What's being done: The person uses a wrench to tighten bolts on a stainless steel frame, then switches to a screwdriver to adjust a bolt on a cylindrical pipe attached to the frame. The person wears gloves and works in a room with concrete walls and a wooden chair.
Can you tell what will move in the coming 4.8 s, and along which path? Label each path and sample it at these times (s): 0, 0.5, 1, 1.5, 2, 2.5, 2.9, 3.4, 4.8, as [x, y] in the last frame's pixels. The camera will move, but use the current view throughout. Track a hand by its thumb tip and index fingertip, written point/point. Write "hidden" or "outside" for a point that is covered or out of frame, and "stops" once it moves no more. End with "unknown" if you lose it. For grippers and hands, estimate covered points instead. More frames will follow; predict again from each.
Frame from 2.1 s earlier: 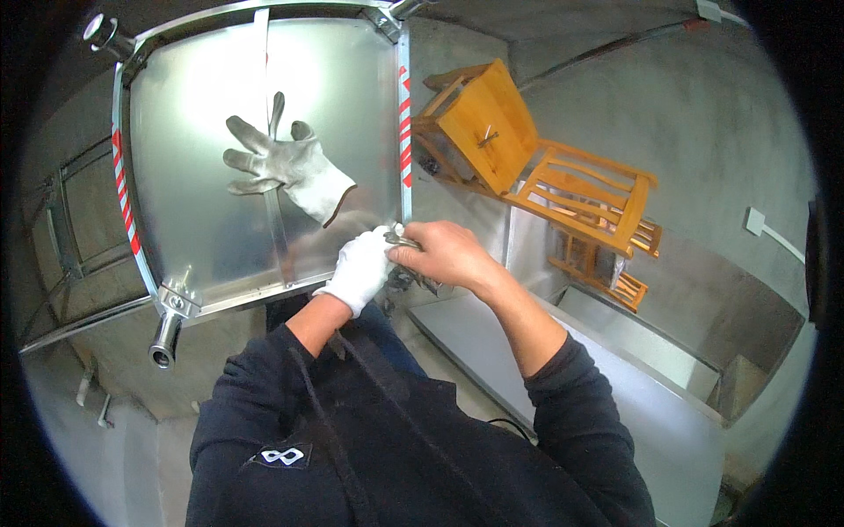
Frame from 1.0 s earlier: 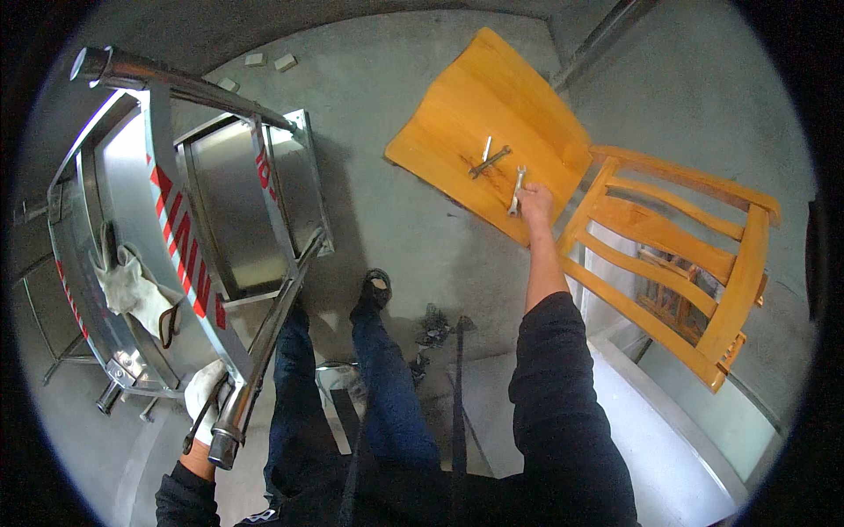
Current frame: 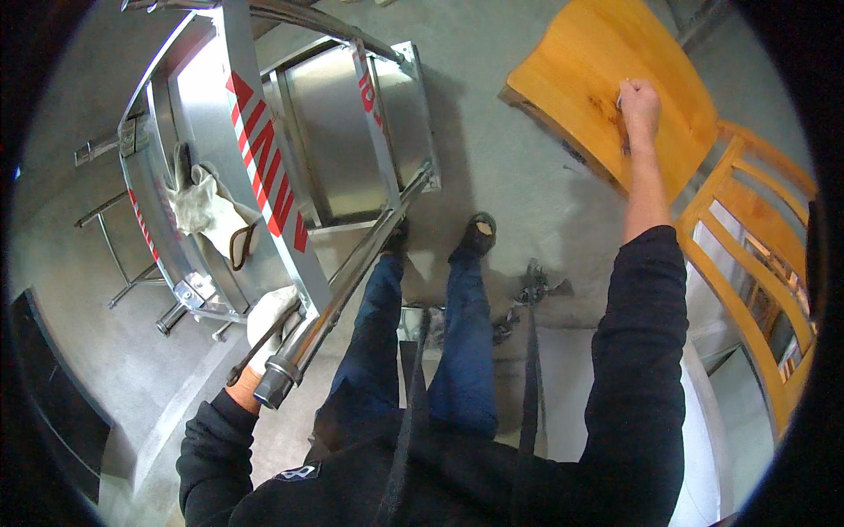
silver L-shaped hex key: [620, 103] [454, 250] [329, 313] [344, 319] [333, 308] [334, 304] [335, 306] [334, 309] [337, 334]
large dark open-end wrench: [262, 341] [266, 314] [266, 272] [238, 267] [227, 271] [231, 281] [230, 278] [223, 279] [255, 253]
left hand: [288, 305]/[294, 294] [304, 295]/[297, 275] [306, 290]/[297, 252] [292, 279]/[282, 239] [287, 276]/[276, 241] [291, 287]/[279, 249] [290, 284]/[279, 247] [284, 282]/[275, 243] [294, 281]/[299, 253]
right hand: [622, 83]/[627, 87] [476, 255]/[480, 248] [341, 312]/[342, 297] [354, 316]/[342, 308] [336, 309]/[335, 301] [332, 308]/[339, 301] [331, 305]/[342, 305] [332, 308]/[341, 308] [339, 310]/[326, 309]

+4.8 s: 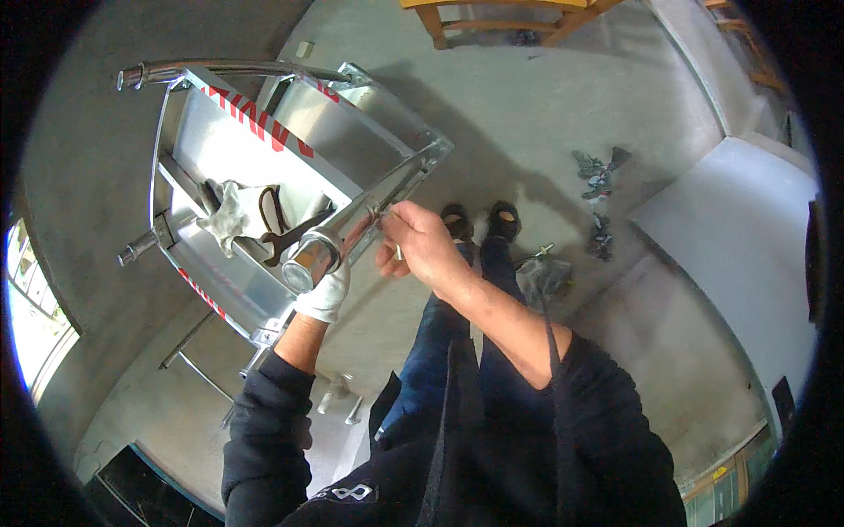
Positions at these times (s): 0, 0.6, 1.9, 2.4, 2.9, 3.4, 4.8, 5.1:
silver L-shaped hex key: [396, 242] [375, 211] [371, 214] [370, 219] [367, 217] [382, 224] stops
large dark open-end wrench: [295, 233] [270, 242] [266, 252] [278, 245] [277, 251] [276, 267] stops
left hand: [344, 241]/[337, 214] [325, 254]/[321, 238] [323, 247]/[325, 228] [337, 241]/[346, 224] [337, 239]/[334, 217] [340, 240]/[315, 213] stops
right hand: [382, 215]/[375, 229] [384, 223]/[385, 208] [375, 222]/[386, 219] [371, 211]/[370, 232] [369, 216]/[370, 231] [370, 239]/[368, 246] [371, 226]/[376, 243] [370, 225]/[373, 245]

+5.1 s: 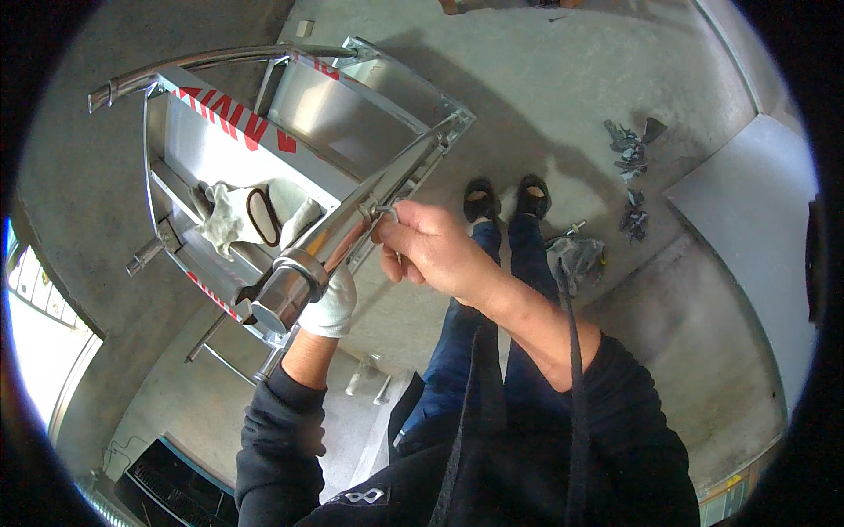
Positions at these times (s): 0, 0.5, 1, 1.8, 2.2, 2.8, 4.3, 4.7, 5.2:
silver L-shaped hex key: [392, 217] [392, 222] [384, 212] [378, 214] [376, 217] [395, 220] [392, 241] [388, 240] [393, 262]
large dark open-end wrench: [265, 283] [262, 284] [259, 286] [256, 291] stops
right hand: [372, 226]/[378, 248] [369, 224]/[369, 243] [375, 215]/[382, 243] [377, 233]/[390, 229] [392, 217]/[398, 209] [410, 215]/[411, 207] [380, 212]/[379, 246] [380, 210]/[373, 242] [386, 231]/[378, 263]

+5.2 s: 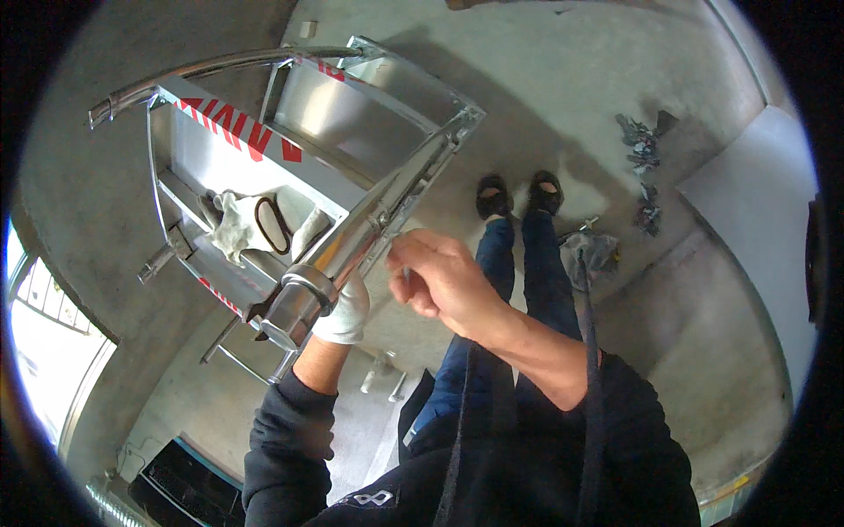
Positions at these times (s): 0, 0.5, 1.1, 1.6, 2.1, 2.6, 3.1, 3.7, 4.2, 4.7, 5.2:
silver L-shaped hex key: [405, 269] [396, 225] [394, 222] [400, 246] [388, 217] [390, 217] [384, 216] [399, 231] [395, 215] [390, 214] [398, 231]
left hand: [345, 244]/[335, 217] [342, 244]/[335, 216] [344, 245]/[323, 213] [335, 249]/[312, 218] [332, 249]/[306, 219] [344, 250]/[311, 216] [343, 254]/[315, 217] [347, 245]/[317, 216] [343, 245]/[312, 218] [341, 244]/[318, 213] [342, 246]/[318, 213]
right hand: [397, 238]/[390, 270] [397, 216]/[395, 255] [391, 217]/[388, 256] [391, 216]/[385, 254] [384, 225]/[395, 240] [392, 220]/[408, 212] [401, 205]/[398, 196] [403, 225]/[402, 240] [397, 220]/[398, 232] stops

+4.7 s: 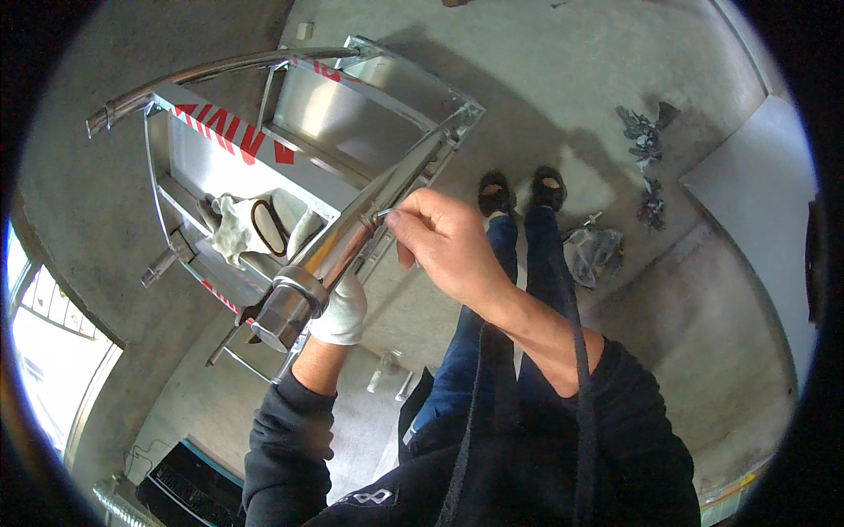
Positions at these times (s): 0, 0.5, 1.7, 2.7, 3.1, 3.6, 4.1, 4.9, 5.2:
silver L-shaped hex key: [385, 215] [394, 231] [400, 253] [389, 216] [394, 190] [385, 222] [375, 224] [377, 220] [380, 219]
left hand: [337, 246]/[314, 215] [339, 248]/[315, 216] [336, 253]/[315, 219] [333, 250]/[300, 220] [335, 250]/[307, 217] [340, 249]/[314, 217] [343, 256]/[340, 224] [340, 254]/[309, 219] [337, 251]/[305, 217]
right hand: [388, 218]/[392, 233] [388, 223]/[390, 236] [380, 218]/[380, 241] [404, 224]/[398, 205] [408, 203]/[407, 188] [387, 235]/[385, 238] [374, 232]/[385, 242] [378, 220]/[382, 237] [379, 226]/[390, 230]

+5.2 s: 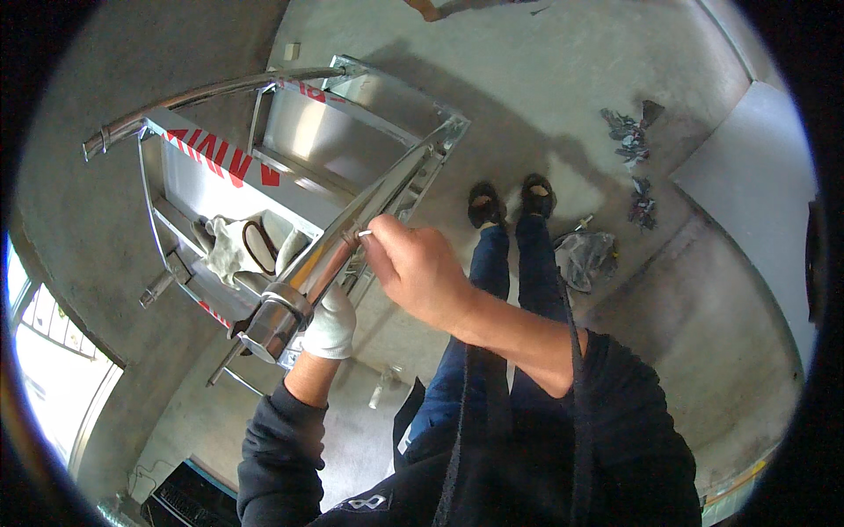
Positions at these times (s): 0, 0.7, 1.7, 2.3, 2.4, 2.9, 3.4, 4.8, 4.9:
right hand: [364, 242]/[375, 245] [367, 235]/[368, 218] [360, 227]/[364, 256] [381, 230]/[386, 223] [388, 218]/[386, 213] [381, 239]/[389, 242] [371, 239]/[377, 261] [386, 251]/[393, 247] [373, 263]/[385, 265]

